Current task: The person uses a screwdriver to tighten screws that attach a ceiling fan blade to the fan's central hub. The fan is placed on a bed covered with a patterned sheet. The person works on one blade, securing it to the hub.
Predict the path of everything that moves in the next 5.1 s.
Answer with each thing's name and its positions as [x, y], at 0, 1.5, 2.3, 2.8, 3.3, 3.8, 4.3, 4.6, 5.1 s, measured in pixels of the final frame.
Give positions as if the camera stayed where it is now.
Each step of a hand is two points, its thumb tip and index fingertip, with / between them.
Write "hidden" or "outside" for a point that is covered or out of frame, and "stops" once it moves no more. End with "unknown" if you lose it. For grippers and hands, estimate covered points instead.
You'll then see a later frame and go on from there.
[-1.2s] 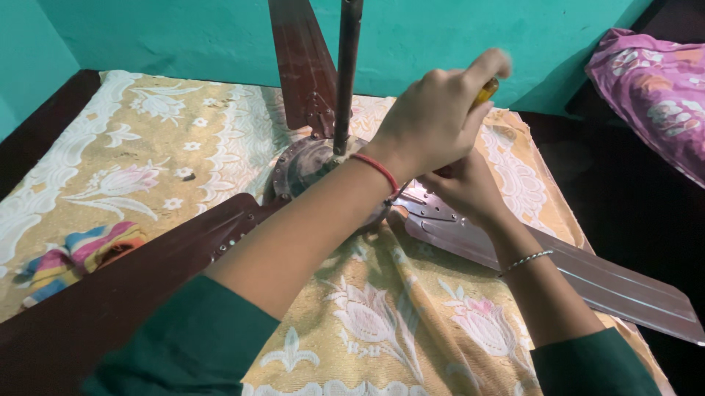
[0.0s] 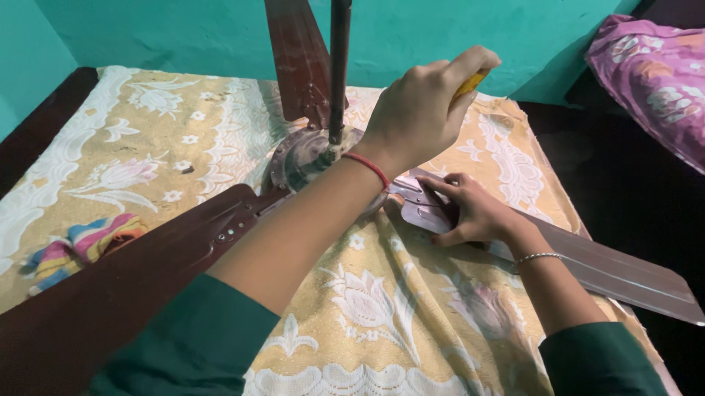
yellow-handled screwdriver: [460, 92] [431, 99] [436, 101] [424, 89] [421, 97] [420, 99] [418, 97] [414, 96] [432, 101]
brown ceiling fan blade: [562, 257] [572, 245] stops
left hand: [474, 86]/[492, 58] [459, 92]/[464, 63] [455, 99]/[454, 69] [451, 84]/[443, 45] [449, 90]/[444, 52] [451, 95]/[447, 56] [442, 92]/[449, 57] [435, 87]/[430, 60] [449, 105]/[458, 68]

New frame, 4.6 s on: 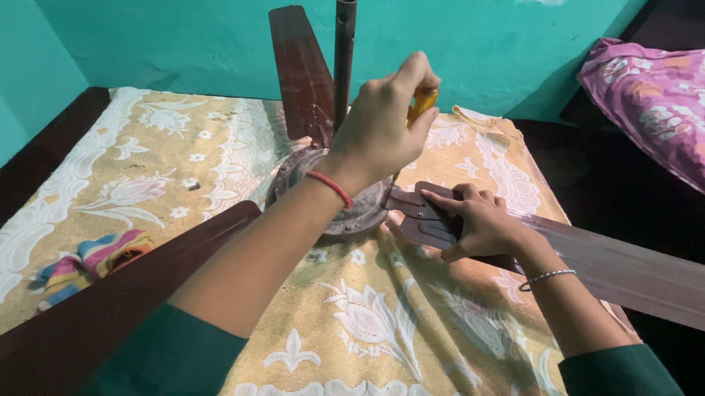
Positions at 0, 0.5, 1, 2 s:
yellow-handled screwdriver: [415, 114] [432, 119] [437, 124] [435, 126]
left hand: [435, 106]/[430, 81] [448, 123]/[456, 89] [452, 127]/[462, 85] [445, 128]/[453, 97]

